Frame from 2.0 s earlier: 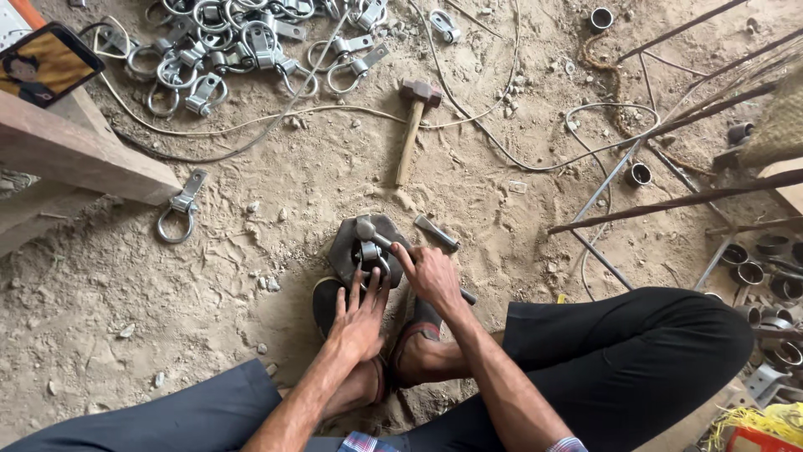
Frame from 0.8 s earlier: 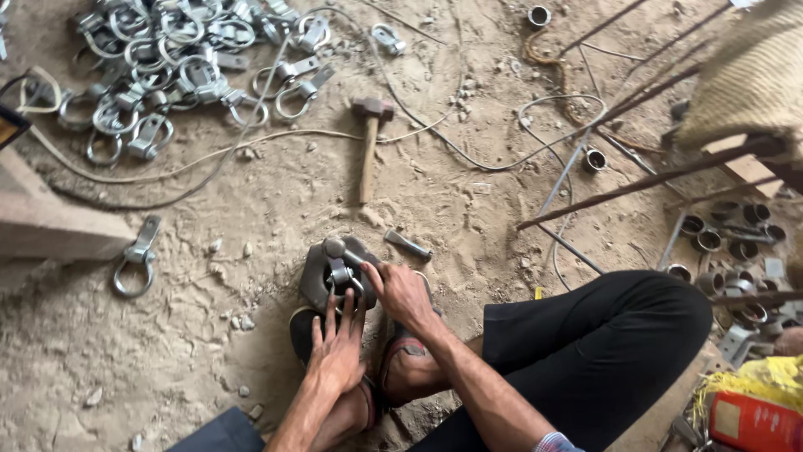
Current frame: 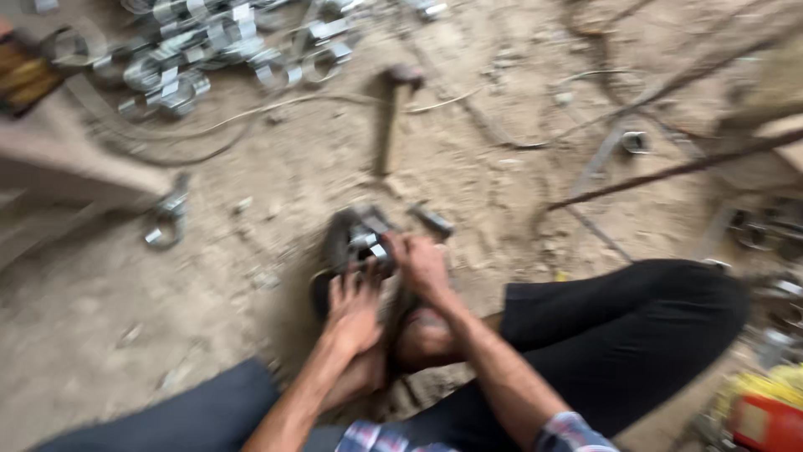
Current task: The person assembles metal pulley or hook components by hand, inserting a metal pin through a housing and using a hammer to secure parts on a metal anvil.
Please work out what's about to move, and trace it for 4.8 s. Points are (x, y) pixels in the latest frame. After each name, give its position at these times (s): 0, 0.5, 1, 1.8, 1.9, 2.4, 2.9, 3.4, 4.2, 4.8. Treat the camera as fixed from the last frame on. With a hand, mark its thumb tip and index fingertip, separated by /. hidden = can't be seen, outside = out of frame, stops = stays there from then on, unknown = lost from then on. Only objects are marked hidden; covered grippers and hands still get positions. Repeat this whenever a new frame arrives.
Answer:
small grey metal-handled hammer: (390, 240) (390, 212) (388, 208) (370, 230) (370, 229) (371, 230) (401, 230) (418, 221) (410, 222) (395, 229)
steel ring with folded bracket: (369, 249) (351, 250) (346, 248) (347, 256) (347, 254) (348, 255) (354, 270) (327, 251) (330, 255) (336, 260)
left hand: (381, 325)/(378, 270) (381, 331)/(372, 271) (375, 333)/(371, 273) (367, 338)/(369, 274) (368, 337)/(368, 274) (371, 335)/(362, 274) (356, 280)/(359, 275) (319, 244)/(316, 233) (303, 248)/(303, 239) (300, 247)/(304, 246)
right hand: (386, 239)/(387, 231) (395, 223)/(402, 239) (397, 220)/(404, 245) (377, 237)/(395, 259) (379, 238)/(395, 260) (380, 239)/(392, 264) (416, 241)/(424, 264) (428, 232)/(426, 262) (420, 235)/(425, 257) (404, 241)/(419, 269)

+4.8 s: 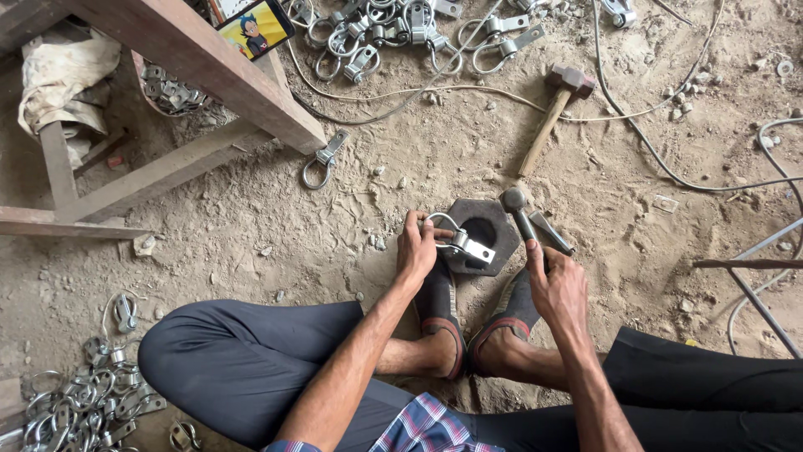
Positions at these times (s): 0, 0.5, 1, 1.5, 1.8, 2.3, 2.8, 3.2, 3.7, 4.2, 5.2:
small grey metal-handled hammer: (526, 230) (524, 228) (522, 234) (559, 232) (560, 232) (527, 240) (609, 227) (607, 234) (613, 235) (602, 237) (594, 235)
short steel chisel: (552, 234) (552, 234) (552, 234) (552, 234) (552, 234) (552, 234) (552, 234) (546, 230) (492, 176) (469, 179) (450, 207)
left hand: (428, 219)/(432, 219) (437, 220)/(440, 219) (449, 212)/(445, 199) (446, 210)/(438, 203) (437, 205)/(432, 202) (438, 199)/(426, 188) (563, 240)/(557, 243) (569, 240)/(564, 241) (496, 181)/(498, 171) (458, 176)/(464, 166) (457, 214)/(455, 202)
right hand: (533, 244)/(538, 278) (530, 241)/(534, 275) (531, 245)/(533, 276) (560, 247)/(541, 264) (559, 247)/(543, 266) (531, 253)/(526, 269) (609, 247)/(586, 258) (608, 252)/(585, 265) (615, 247)/(581, 261) (606, 247)/(576, 262) (598, 250)/(571, 265)

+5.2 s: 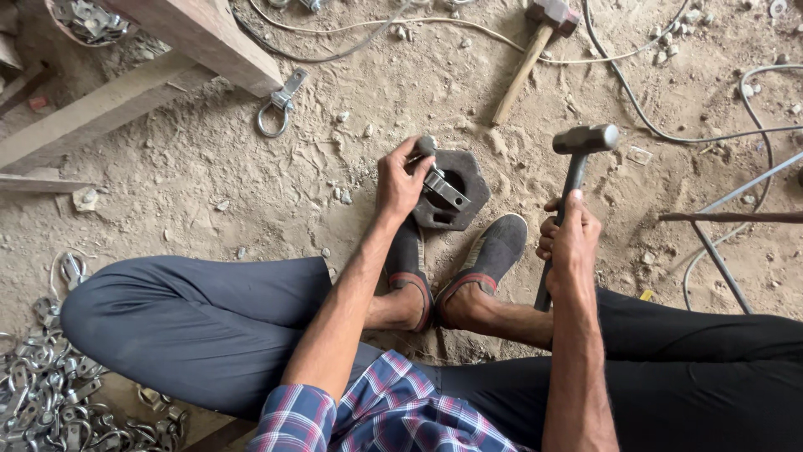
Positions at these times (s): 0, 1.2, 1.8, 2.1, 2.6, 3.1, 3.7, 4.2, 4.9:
small grey metal-handled hammer: (573, 180) (473, 190) (466, 191) (499, 176) (527, 170) (525, 169) (485, 185) (451, 194) (524, 170)
steel ring with folded bracket: (437, 181) (433, 186) (429, 186) (431, 186) (434, 185) (433, 185) (428, 188) (425, 193) (433, 186)
short steel chisel: (423, 151) (414, 166) (411, 167) (412, 167) (412, 159) (415, 160) (412, 169) (404, 177) (412, 162)
right hand: (576, 195)/(548, 211) (472, 208)/(474, 219) (467, 210)/(468, 228) (503, 195)/(494, 217) (528, 191)/(508, 215) (527, 191)/(507, 215) (489, 203)/(485, 225) (456, 209)/(454, 233) (528, 191)/(509, 220)

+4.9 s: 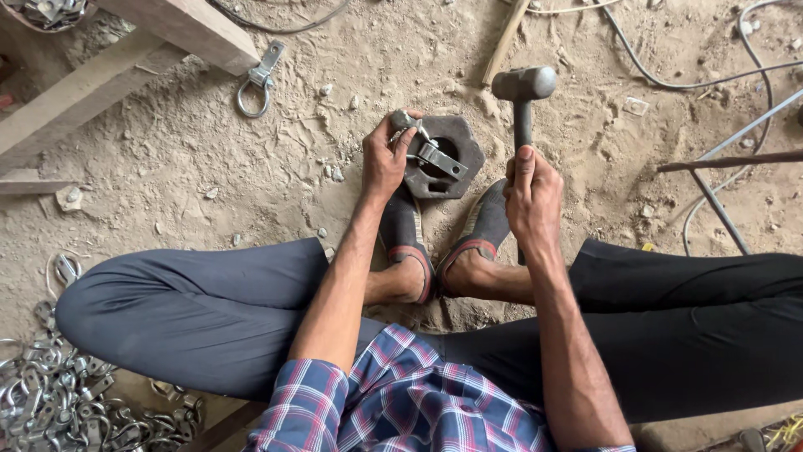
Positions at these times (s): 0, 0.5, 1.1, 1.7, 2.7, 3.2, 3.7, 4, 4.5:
small grey metal-handled hammer: (522, 128) (514, 129) (486, 146) (458, 152) (513, 130) (472, 149) (431, 156) (478, 162) (507, 151)
right hand: (527, 149)/(509, 183) (520, 155)/(506, 185) (492, 167)/(491, 195) (466, 171)/(461, 201) (520, 155)/(503, 186) (479, 168)/(477, 202) (441, 173)/(444, 200) (489, 185)/(483, 219) (515, 178)/(500, 210)

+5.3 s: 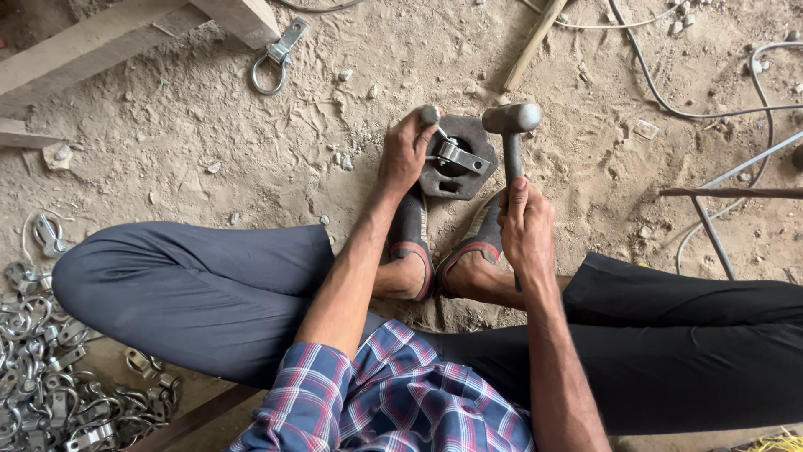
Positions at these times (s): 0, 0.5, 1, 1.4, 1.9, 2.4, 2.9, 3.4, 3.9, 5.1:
small grey metal-handled hammer: (513, 159) (509, 155) (518, 170) (528, 169) (515, 168) (516, 167) (519, 167) (494, 167) (472, 157) (512, 151)
right hand: (519, 180)/(503, 212) (494, 184)/(489, 190) (521, 187)/(506, 221) (532, 187)/(512, 220) (520, 186)/(506, 220) (522, 186)/(507, 221) (523, 185)/(507, 222) (500, 188)/(492, 223) (469, 179)/(469, 193) (514, 176)/(500, 204)

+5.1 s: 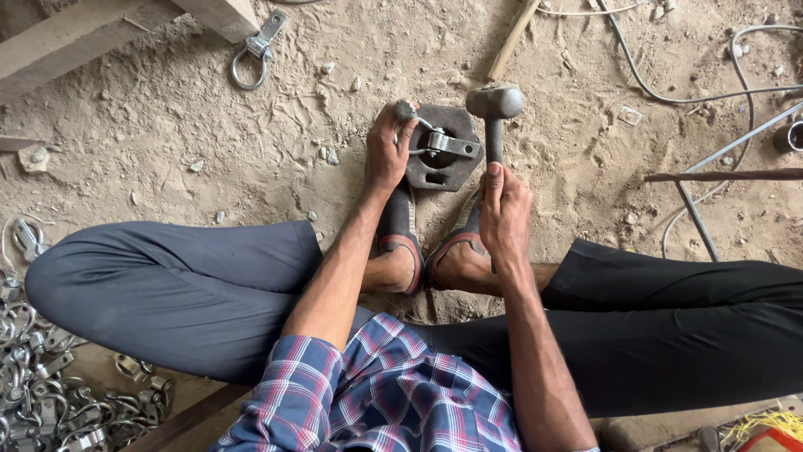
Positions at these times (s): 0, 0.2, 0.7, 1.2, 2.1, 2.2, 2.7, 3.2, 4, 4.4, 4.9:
small grey metal-handled hammer: (494, 143) (483, 146) (449, 147) (497, 142) (491, 147) (503, 151) (483, 163) (505, 159) (489, 165) stops
right hand: (497, 168)/(484, 197) (486, 172)/(478, 199) (452, 165)/(451, 180) (498, 164)/(482, 196) (484, 180)/(477, 195) (486, 183)/(483, 194) (493, 184)/(487, 218) (510, 181)/(498, 215) (495, 184)/(488, 215) stops

